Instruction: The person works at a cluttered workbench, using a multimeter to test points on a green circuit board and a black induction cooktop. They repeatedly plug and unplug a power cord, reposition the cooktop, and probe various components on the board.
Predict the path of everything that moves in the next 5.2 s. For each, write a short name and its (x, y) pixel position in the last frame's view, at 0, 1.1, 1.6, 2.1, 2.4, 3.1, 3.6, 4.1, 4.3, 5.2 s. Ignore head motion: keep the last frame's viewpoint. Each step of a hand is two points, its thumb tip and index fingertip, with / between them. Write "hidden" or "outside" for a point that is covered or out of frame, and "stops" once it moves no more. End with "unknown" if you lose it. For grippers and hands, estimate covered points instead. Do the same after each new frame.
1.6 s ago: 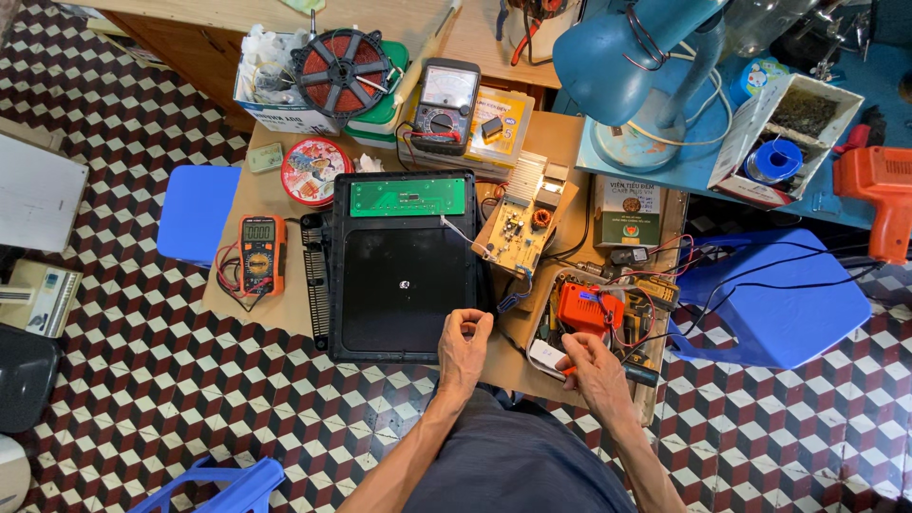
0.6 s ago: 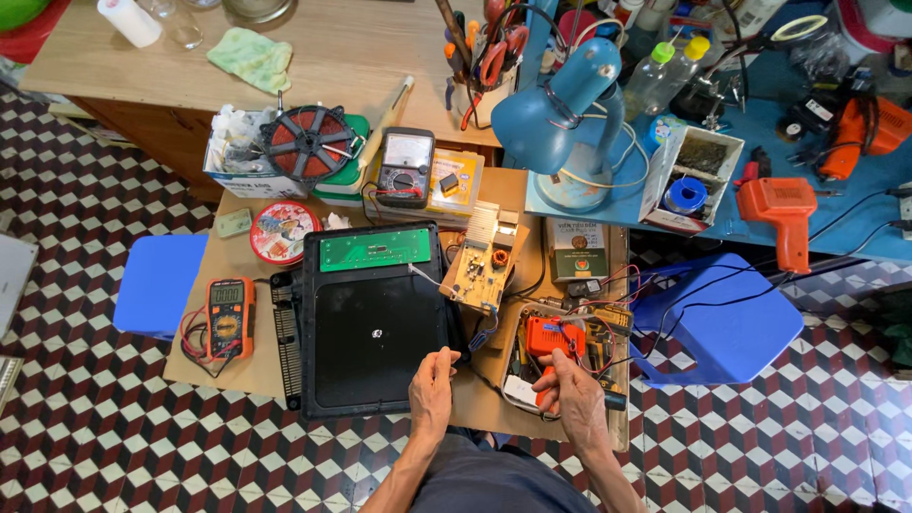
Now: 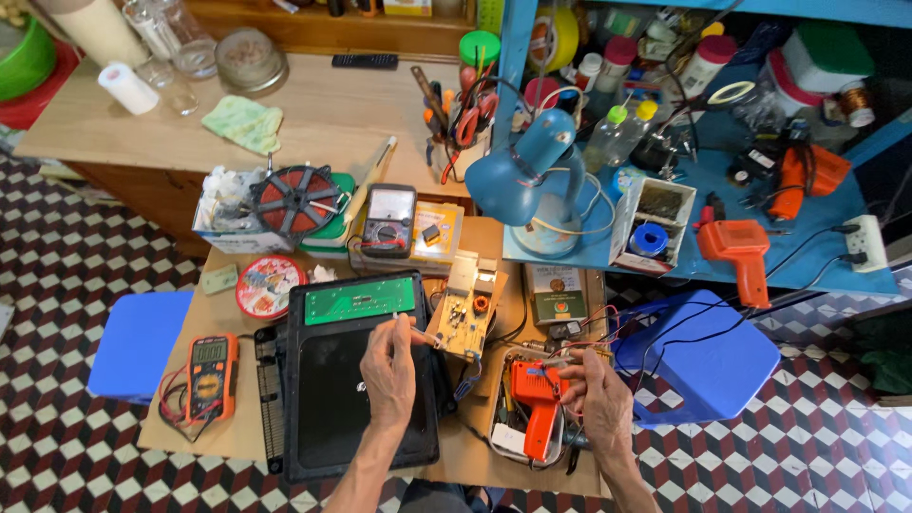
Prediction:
black power cord with plug: hidden (539, 130) (537, 128) (535, 135) (537, 130) (533, 112) (565, 131) hidden hidden hidden
left hand: (404, 324)/(414, 329) (530, 162)/(513, 125) (530, 157)/(526, 130) (530, 158)/(527, 133) (532, 157)/(526, 130) (529, 149)/(525, 123) (527, 148)/(520, 121) (426, 188)/(425, 176) (390, 276)/(394, 267) (366, 386)/(379, 377)
right hand: (592, 353)/(570, 356) (547, 129)/(551, 123) (534, 134)/(539, 133) (533, 140)/(543, 138) (537, 133)/(540, 133) (531, 116)/(536, 115) (561, 117)/(575, 116) (642, 237)/(650, 227) (623, 333)/(625, 324) (497, 421)/(505, 415)

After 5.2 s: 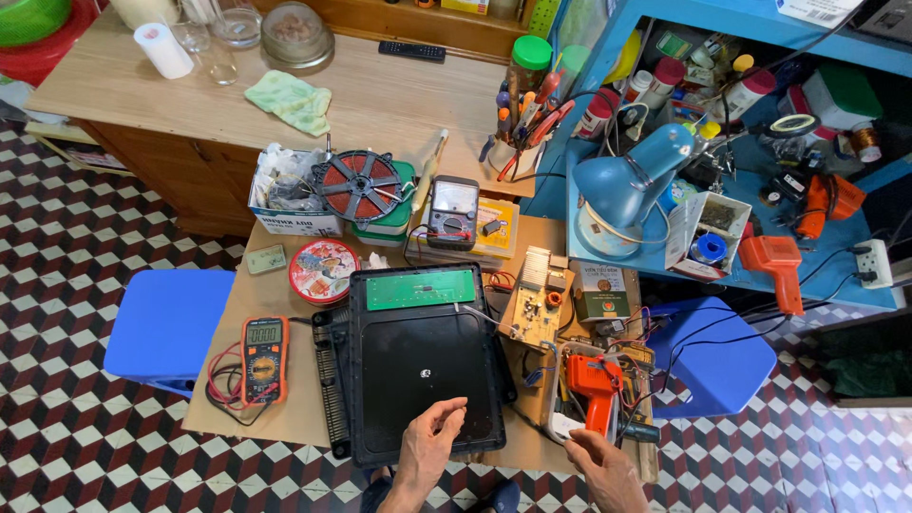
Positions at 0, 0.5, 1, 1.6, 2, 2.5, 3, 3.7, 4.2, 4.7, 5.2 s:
white ribbon cable: (479, 315) (479, 315) (479, 315) (479, 315) (479, 315) (479, 315) (488, 315) (484, 307) (478, 294) stops
left hand: (458, 411)/(463, 400) (395, 378)/(405, 371) (400, 382)/(408, 376) (494, 353)/(493, 344) (525, 330)/(519, 326) (524, 327)/(521, 317) (501, 315)/(498, 308) (505, 319)/(500, 309) (512, 318)/(505, 315) (517, 322)/(518, 316) (507, 334)/(508, 323)
right hand: (571, 444)/(572, 437) (515, 472)/(522, 472) (533, 426)/(533, 428) (564, 341)/(565, 338) (569, 338)/(576, 336) (535, 346)/(534, 345) (550, 344)/(542, 354) (525, 333)/(506, 351) (522, 328)/(497, 345) stops

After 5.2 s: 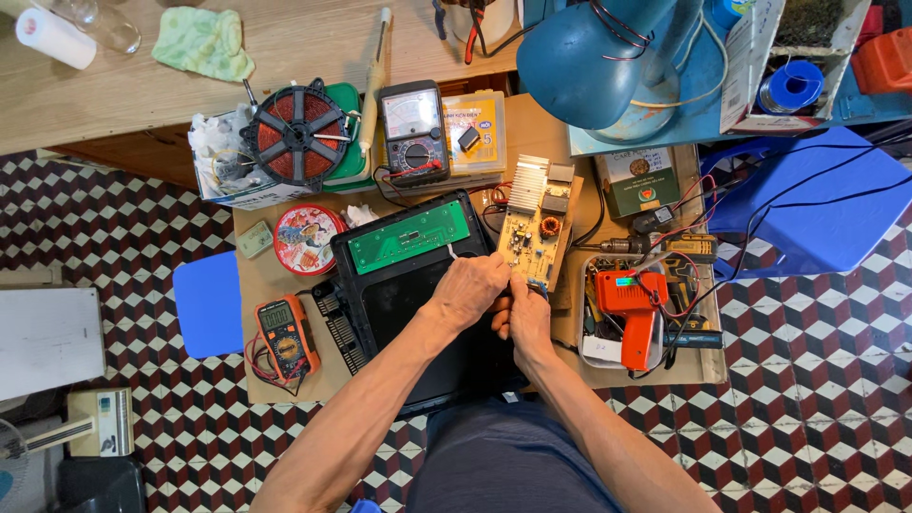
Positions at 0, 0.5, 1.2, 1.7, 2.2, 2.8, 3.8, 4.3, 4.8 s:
white ribbon cable: (453, 254) (450, 252) (443, 254) (426, 276) (459, 256) stops
left hand: (500, 290)/(498, 278) (500, 278)/(495, 275) (449, 282)/(449, 271) (463, 291)/(460, 274) (477, 264)/(483, 253) (481, 272)/(486, 255) (513, 221)/(493, 159) (522, 231)/(495, 175) (515, 233)/(483, 183)
right hand: (519, 274)/(497, 298) (518, 276)/(496, 294) (518, 278)/(501, 296) (518, 308)/(511, 317) (529, 288)/(539, 287) (544, 289)/(551, 288) (587, 275)/(589, 271) (613, 254)/(616, 251) (607, 250)/(609, 247)

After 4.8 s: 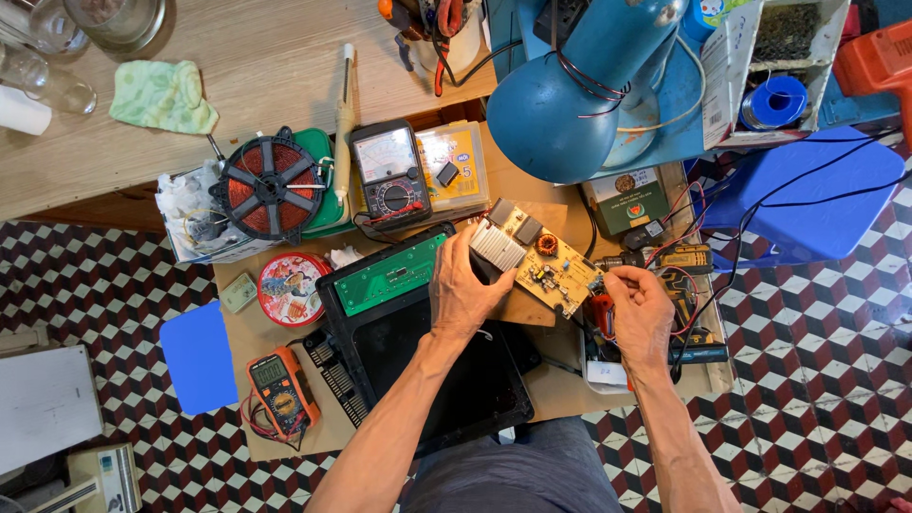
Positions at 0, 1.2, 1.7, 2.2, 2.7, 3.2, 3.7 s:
circuit board with heatsink: (537, 259) (521, 259) (519, 258) (527, 259) (523, 266) stops
left hand: (513, 272)/(474, 224) (502, 218)/(456, 213) (492, 202)/(454, 224) (455, 246)/(458, 242) (448, 260)/(461, 254) (453, 233)/(467, 232) (451, 235)/(469, 232)
right hand: (609, 278)/(611, 272) (598, 286)/(594, 286) (597, 287)/(594, 288) (599, 299)/(596, 297) (590, 314)/(588, 311) (561, 345)/(562, 341) (556, 348)/(553, 348)

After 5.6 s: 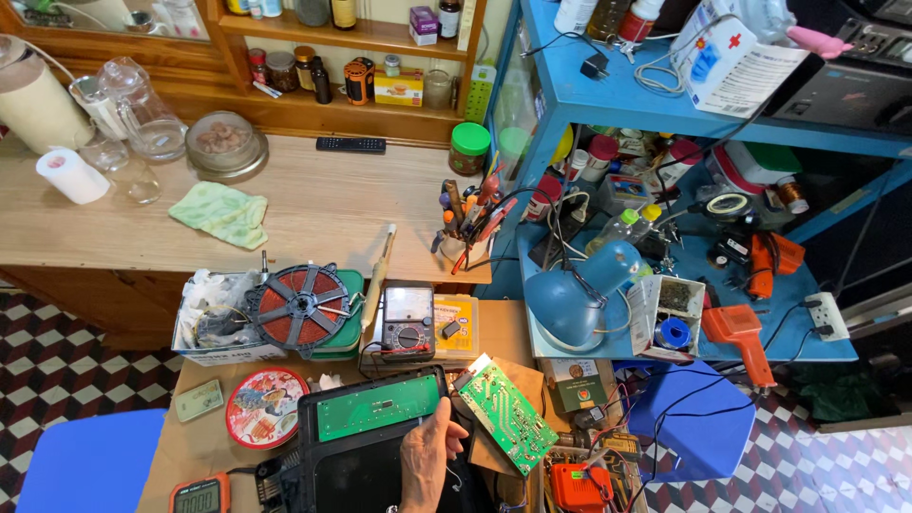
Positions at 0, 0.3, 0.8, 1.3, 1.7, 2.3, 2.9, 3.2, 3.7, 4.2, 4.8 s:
black power cord with plug: hidden hidden hidden (566, 258) (567, 250) (578, 236) (576, 232) (574, 233) (568, 239) stops
left hand: (441, 403)/(462, 433) (457, 398)/(480, 418) (451, 384)/(449, 373) (474, 300)/(466, 294) (496, 271)/(490, 265) (526, 272)/(521, 258) (549, 266)/(539, 239) stops
right hand: (562, 498)/(560, 498) (574, 493)/(569, 493) (670, 335)/(650, 336) (560, 259)/(565, 254) (561, 252)/(570, 255) (574, 237)/(569, 236) (572, 235)/(567, 232) (570, 237)/(568, 232) (567, 247)/(566, 239) stops

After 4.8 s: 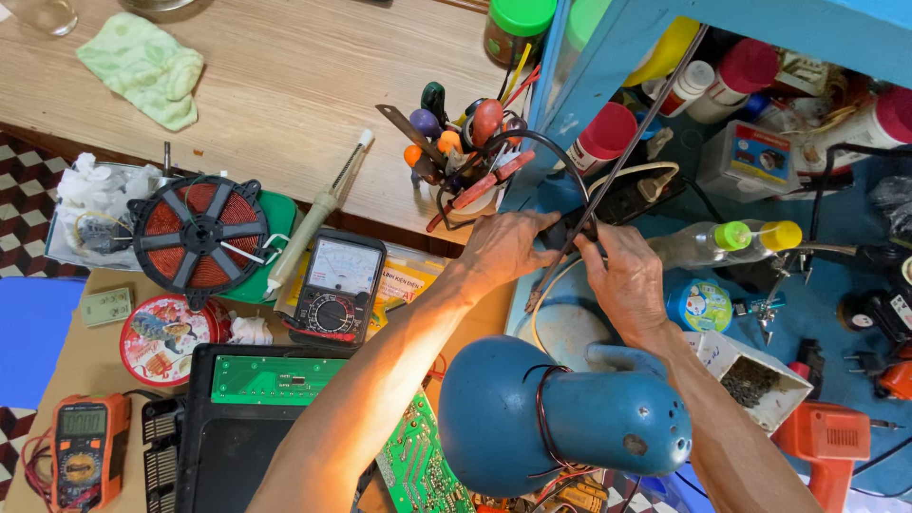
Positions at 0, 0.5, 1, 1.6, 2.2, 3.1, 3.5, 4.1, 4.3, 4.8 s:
orange digital multimeter: (86, 452) (86, 452) (86, 452) (86, 452) outside (38, 448) (38, 448) (43, 430) (2, 454) (70, 509)
red and black test leads: (37, 467) (37, 467) (37, 467) (37, 467) (37, 467) (60, 452) (90, 463) (11, 457) (38, 445) outside
left hand: (558, 259)/(557, 216) (479, 281)/(474, 246) outside (102, 494)/(105, 484) (119, 445)/(113, 434) (99, 416)/(92, 411) (107, 416)/(104, 405) outside/(42, 456) outside/(16, 469) outside

